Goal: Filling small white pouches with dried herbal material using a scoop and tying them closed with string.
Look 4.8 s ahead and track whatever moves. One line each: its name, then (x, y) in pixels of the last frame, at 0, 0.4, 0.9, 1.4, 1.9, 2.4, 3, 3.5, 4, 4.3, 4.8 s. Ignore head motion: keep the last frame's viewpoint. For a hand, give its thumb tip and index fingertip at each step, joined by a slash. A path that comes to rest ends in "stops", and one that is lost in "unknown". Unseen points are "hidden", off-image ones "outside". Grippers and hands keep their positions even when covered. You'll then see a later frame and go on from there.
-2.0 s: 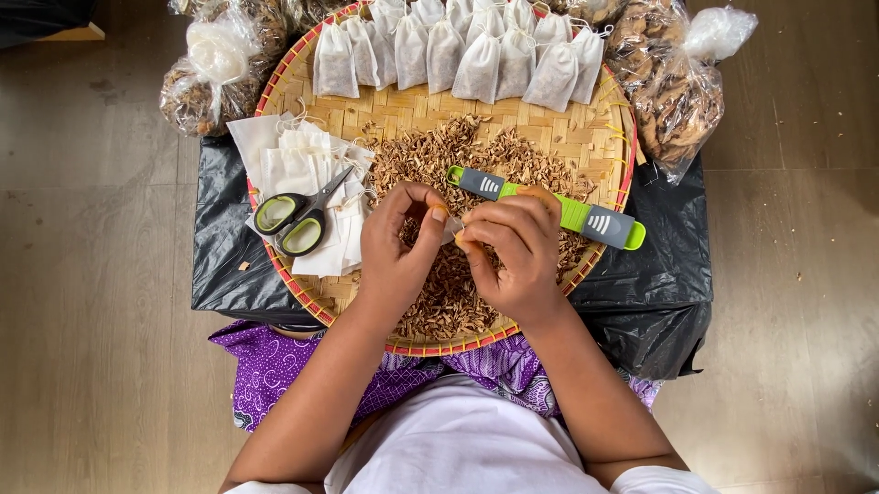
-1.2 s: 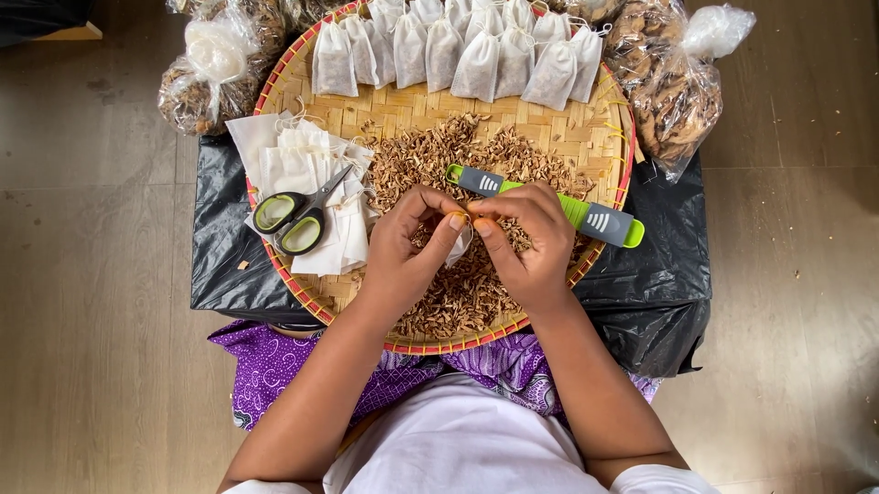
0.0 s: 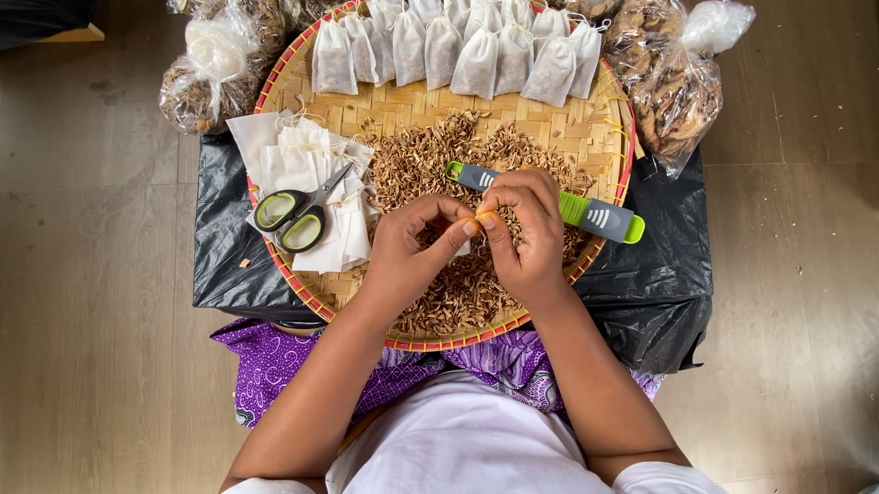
white drawstring pouch filled with herbs: (463, 244) (453, 230) (468, 234) (462, 240) (467, 248) (476, 244) (473, 223) (474, 223) (476, 232) (477, 228) (472, 233)
left hand: (470, 222)/(471, 223) (444, 204)/(450, 202) (463, 214)/(467, 213) (454, 214)/(458, 214) (468, 218)/(465, 211) (471, 220)/(472, 210) (455, 201)/(458, 198) (470, 211)/(464, 196) (472, 210)/(468, 203) (464, 208)/(467, 208) (469, 215)/(470, 215)
right hand: (486, 207)/(482, 209) (470, 217)/(474, 204) (477, 216)/(476, 214) (491, 211)/(483, 215) (485, 207)/(482, 211) (484, 207)/(482, 207) (476, 209)/(473, 206) (483, 204)/(481, 203) stops

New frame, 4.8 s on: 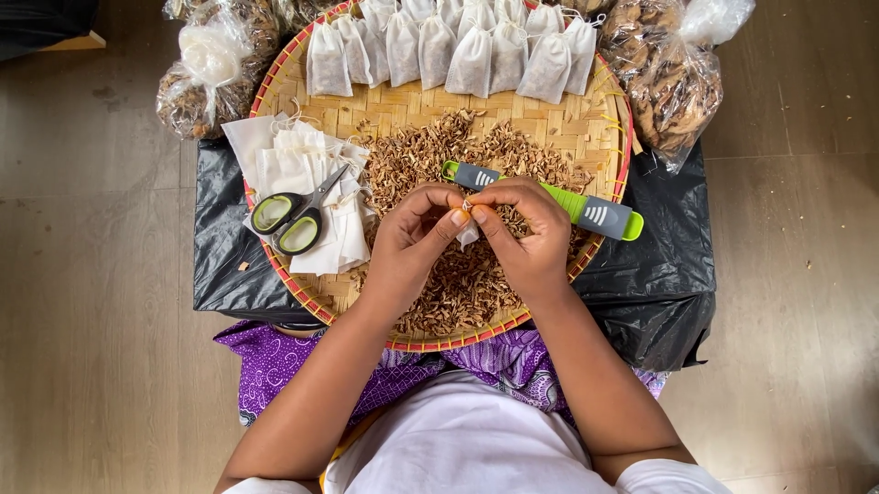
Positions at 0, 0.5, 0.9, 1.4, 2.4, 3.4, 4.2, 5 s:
white drawstring pouch filled with herbs: (467, 233) (470, 239) (466, 238) (467, 232) (471, 235) (464, 247) (464, 218) (470, 213)
left hand: (464, 215)/(465, 215) (458, 209)/(453, 203) (458, 209)/(459, 201) (458, 206)/(461, 201) (457, 222)/(460, 212) (450, 217)/(457, 209) (421, 193)/(428, 192) (474, 226)/(471, 188)
right hand: (481, 204)/(476, 204) (485, 203)/(481, 201) (475, 205)/(473, 200) (472, 207)/(472, 206) (479, 217)/(478, 218) (473, 222)/(474, 210) (494, 198)/(490, 208) (520, 176)/(516, 180)

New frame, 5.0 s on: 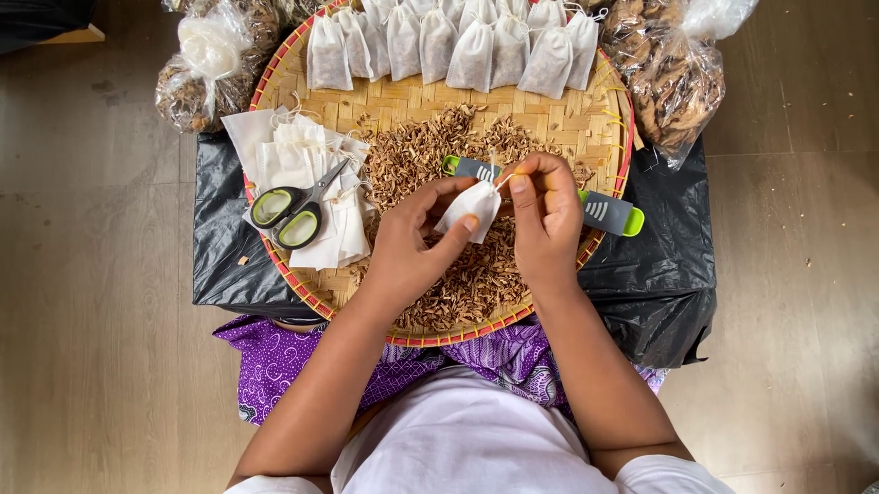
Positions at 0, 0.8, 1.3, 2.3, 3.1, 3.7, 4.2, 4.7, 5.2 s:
white drawstring pouch filled with herbs: (470, 211) (465, 210) (470, 202) (521, 158) (524, 83) (514, 85) stops
left hand: (474, 224)/(470, 186) (444, 201)/(449, 209) (478, 228)/(465, 220) (471, 222)/(471, 202) (474, 240)/(480, 228) (496, 248)/(503, 219) (540, 171)/(556, 152) (494, 135)/(496, 130) (372, 66)/(364, 34)
right hand: (519, 174)/(516, 178) (480, 201)/(480, 213) (503, 188)/(494, 205) (521, 170)/(517, 167) (532, 92)/(541, 88) (581, 126)/(568, 108) (588, 167)/(575, 173) (540, 126)/(529, 120) (496, 101)/(483, 87)

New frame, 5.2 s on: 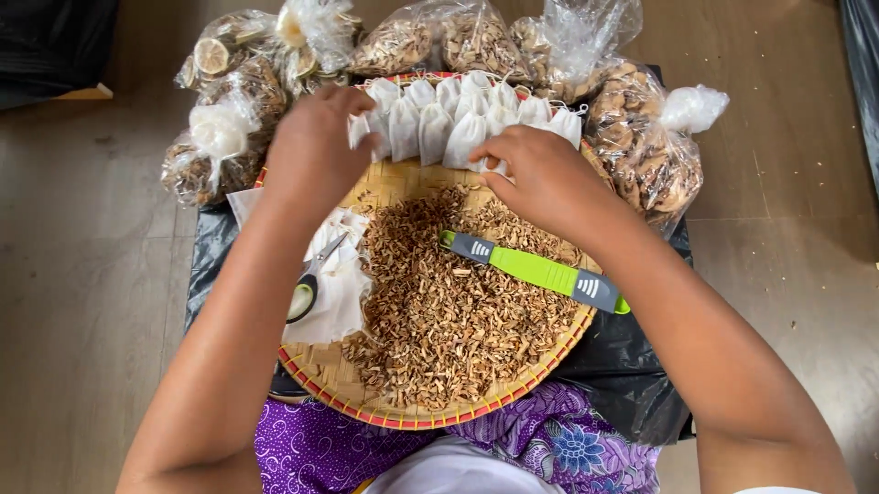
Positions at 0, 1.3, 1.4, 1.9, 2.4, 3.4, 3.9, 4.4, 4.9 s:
white drawstring pouch filled with herbs: (500, 155) (513, 146) (513, 146) (513, 146) (513, 146) (513, 146) (506, 143) (497, 140) (485, 138)
white drawstring pouch filled with herbs: hidden (368, 153) (386, 150) (407, 146) (400, 150) (400, 150) (400, 150) (400, 150) (384, 139)
white drawstring pouch filled with herbs: (358, 132) hidden hidden hidden hidden (338, 126) (360, 119) (357, 105) (357, 105)
white drawstring pouch filled with herbs: hidden (431, 123) (435, 128) (423, 143) stops
white drawstring pouch filled with herbs: (566, 128) (566, 128) (566, 128) (566, 128) (576, 140) (529, 108) stops
left hand: (373, 140)/(366, 111) (354, 147)/(357, 141) (376, 142)/(379, 136) (399, 126)/(400, 99) (361, 145)/(351, 132) (312, 137)/(308, 139) (331, 125)/(323, 121) (382, 149)/(367, 113) (370, 144)/(356, 142)
right hand: (490, 176)/(478, 161) (453, 124)/(458, 104) (453, 141)/(459, 113) (474, 126)/(478, 108) (584, 133)/(589, 118) (366, 123)/(368, 101) (374, 102)/(375, 82) (496, 171)/(487, 163) (456, 164)/(422, 141)

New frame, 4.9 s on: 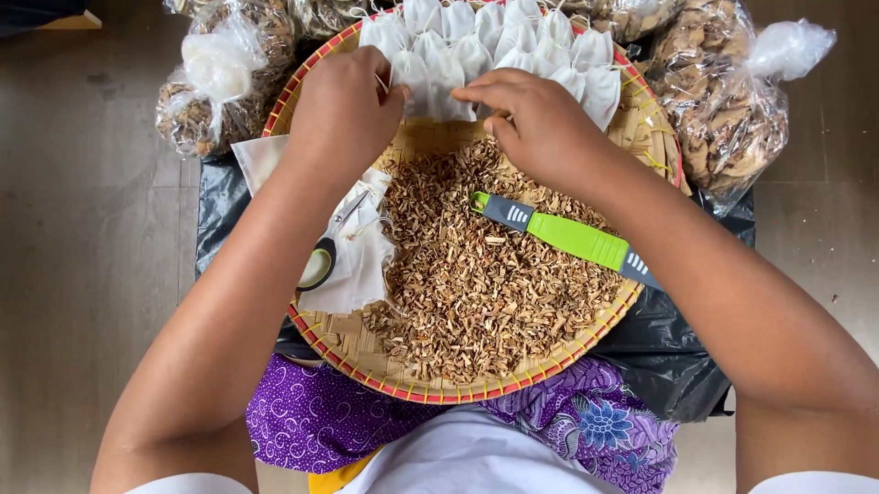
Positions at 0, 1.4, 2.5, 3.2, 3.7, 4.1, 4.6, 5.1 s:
empty white drawstring pouch: hidden hidden hidden hidden (297, 172) (298, 167) (441, 245) (483, 269)
white drawstring pouch filled with herbs: (600, 96) (583, 104) (565, 83) stops
left hand: (396, 93)/(380, 89) (503, 78)/(515, 6) (480, 174)/(489, 132) (402, 254)/(397, 209) (341, 257)/(318, 215) (340, 253)/(311, 209) (456, 249)/(441, 216) (495, 260)/(487, 251)
right hand: (494, 120)/(456, 91) (584, 64)/(590, 11) (546, 146)/(516, 135) (464, 187)/(452, 166) (306, 177)/(299, 152) (329, 138)/(326, 137) (480, 242)/(486, 232) (509, 272)/(519, 270)

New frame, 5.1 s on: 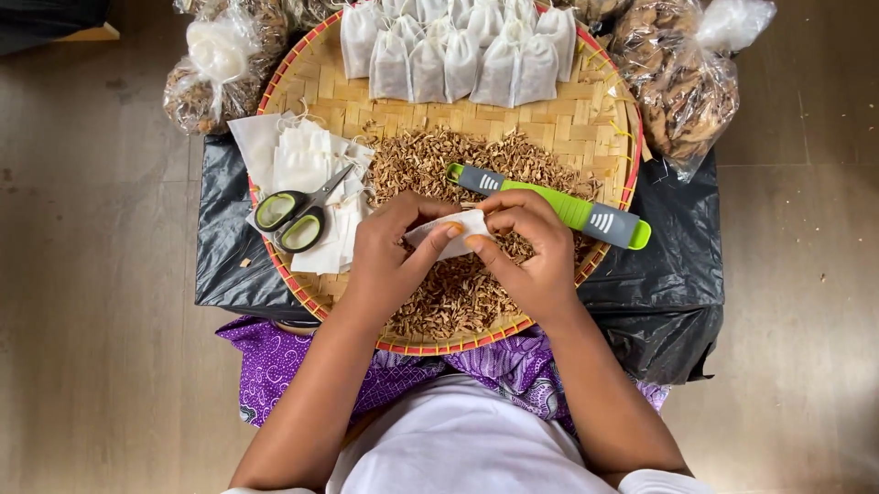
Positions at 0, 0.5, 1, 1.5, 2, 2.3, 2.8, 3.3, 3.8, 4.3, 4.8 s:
empty white drawstring pouch: (448, 235) (469, 233) (453, 245) (457, 232) (450, 232) (457, 233) (449, 245) (435, 239) (449, 246) (423, 220) (399, 223)
green and gray measuring scoop: (555, 204) (555, 204) (555, 204) (555, 204) (555, 204) (555, 204) (555, 204) (555, 204) (555, 204) (555, 204) (573, 183)
left hand: (459, 226)/(452, 219) (453, 231)/(453, 235) (443, 224)/(447, 226) (469, 257)/(472, 192) (450, 244)/(468, 185) (455, 242)/(475, 196) (436, 228)/(463, 207) (423, 216)/(431, 219) (467, 258)/(460, 229) (417, 226)/(420, 198) (402, 223)/(399, 195)
right hand: (471, 235)/(482, 235) (463, 244)/(477, 241) (455, 253)/(473, 252) (459, 235)/(480, 245) (461, 244)/(465, 238) (478, 229)/(477, 229) (470, 229)/(481, 244) (453, 248)/(467, 251) (470, 236)/(480, 242) (499, 222)/(514, 179) (554, 195)/(558, 159)

